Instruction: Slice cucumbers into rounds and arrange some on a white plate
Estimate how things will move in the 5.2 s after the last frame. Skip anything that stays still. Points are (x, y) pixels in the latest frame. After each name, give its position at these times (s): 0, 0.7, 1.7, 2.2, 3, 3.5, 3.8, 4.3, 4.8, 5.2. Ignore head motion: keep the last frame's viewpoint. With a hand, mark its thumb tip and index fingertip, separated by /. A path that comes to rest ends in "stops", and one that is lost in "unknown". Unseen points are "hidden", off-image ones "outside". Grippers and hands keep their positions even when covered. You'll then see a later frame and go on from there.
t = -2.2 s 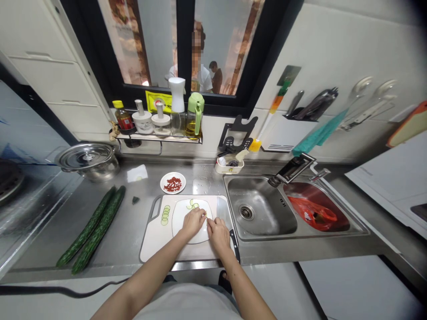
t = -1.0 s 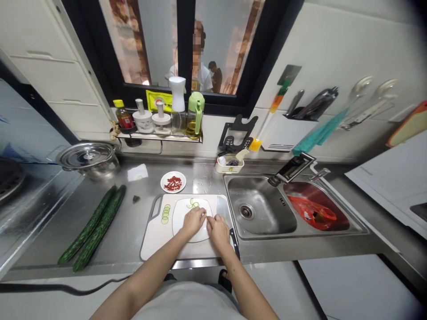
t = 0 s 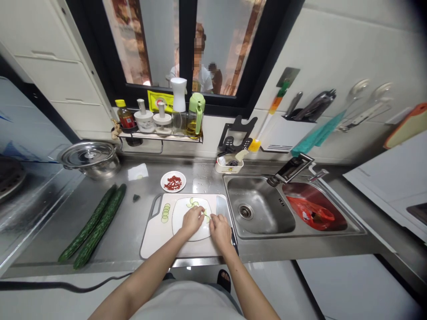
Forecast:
thin cucumber slice: (164, 220) (164, 220) (164, 220) (168, 215) (175, 205) (181, 204) (182, 203) (182, 205) stops
left hand: (202, 214)/(204, 212) (201, 217)/(206, 214) (159, 221)/(156, 218) unknown
right hand: (213, 220)/(211, 216) (212, 221)/(209, 216) (216, 220)/(212, 216) (214, 223)/(210, 219) (203, 208)/(199, 204) (185, 202)/(183, 201) (186, 200)/(185, 203) (186, 201)/(185, 204) (186, 203)/(186, 206) (188, 203)/(188, 207)

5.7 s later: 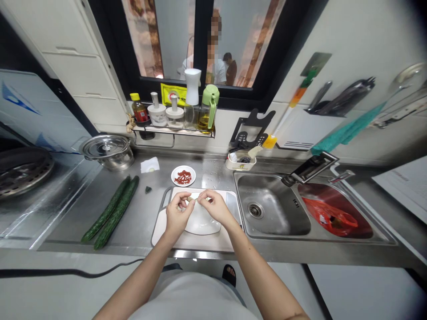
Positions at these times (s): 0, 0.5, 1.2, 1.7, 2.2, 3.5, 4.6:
thin cucumber slice: (195, 200) (200, 202) (214, 210) stops
left hand: (192, 201)/(189, 196) (198, 204)/(194, 200) (210, 213)/(210, 211) (212, 212)/(212, 211) (211, 211)/(212, 209) (207, 213)/(213, 211) (213, 208)/(214, 207)
right hand: (200, 198)/(200, 202) (204, 201)/(206, 204) (218, 209)/(219, 210) (220, 209)/(220, 209) (219, 208)/(220, 207) (217, 216)/(217, 216) (217, 212)/(218, 213)

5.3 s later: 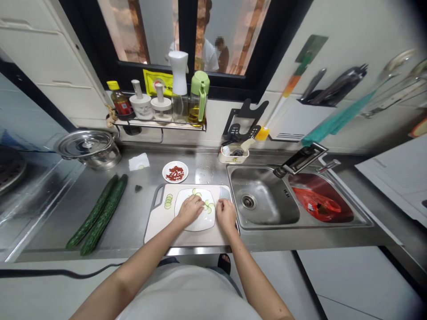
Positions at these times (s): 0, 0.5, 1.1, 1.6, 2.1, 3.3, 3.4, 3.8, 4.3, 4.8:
left hand: (203, 206)/(204, 205) (205, 207)/(204, 208) (202, 209)/(207, 208) (202, 210)/(208, 207) (202, 210)/(208, 208) (190, 204)/(194, 202) (181, 205)/(185, 202) (159, 207)/(160, 203) (167, 206)/(163, 204) (165, 205)/(165, 204)

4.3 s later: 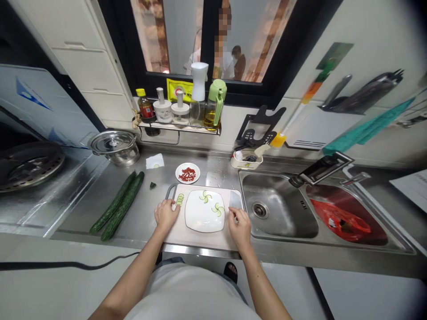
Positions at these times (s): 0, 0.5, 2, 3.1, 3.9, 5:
thin cucumber slice: (178, 204) (178, 204) (200, 200) (206, 202) (207, 212) (202, 221)
left hand: (178, 205)/(175, 203) (177, 205)/(177, 203) (199, 201)/(195, 194) (205, 201)/(201, 192) (205, 210)/(205, 200) (200, 221)/(204, 217)
right hand: (232, 212)/(228, 211) (230, 213)/(225, 211) (206, 198)/(203, 199) (209, 204)/(208, 208) (210, 214)/(209, 217) (207, 225)/(205, 224)

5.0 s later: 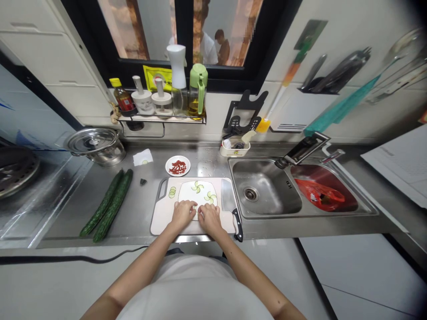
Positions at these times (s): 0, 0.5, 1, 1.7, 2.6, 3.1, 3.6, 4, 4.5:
thin cucumber slice: (171, 195) (171, 195) (171, 195) (171, 195) (171, 195) (171, 193) (178, 192) (186, 191) (186, 191)
left hand: (194, 210)/(198, 205) (194, 210)/(197, 206) (194, 211)/(197, 207) (190, 214)/(196, 214) (177, 199)/(178, 194) (172, 195)/(169, 194) unknown
right hand: (201, 213)/(199, 212) (200, 214)/(198, 213) (199, 215)/(198, 215) (201, 214)/(199, 215) (207, 207)/(204, 205) (211, 206)/(207, 206) (208, 203)/(203, 202) (195, 190)/(192, 186) (193, 186)/(192, 188)

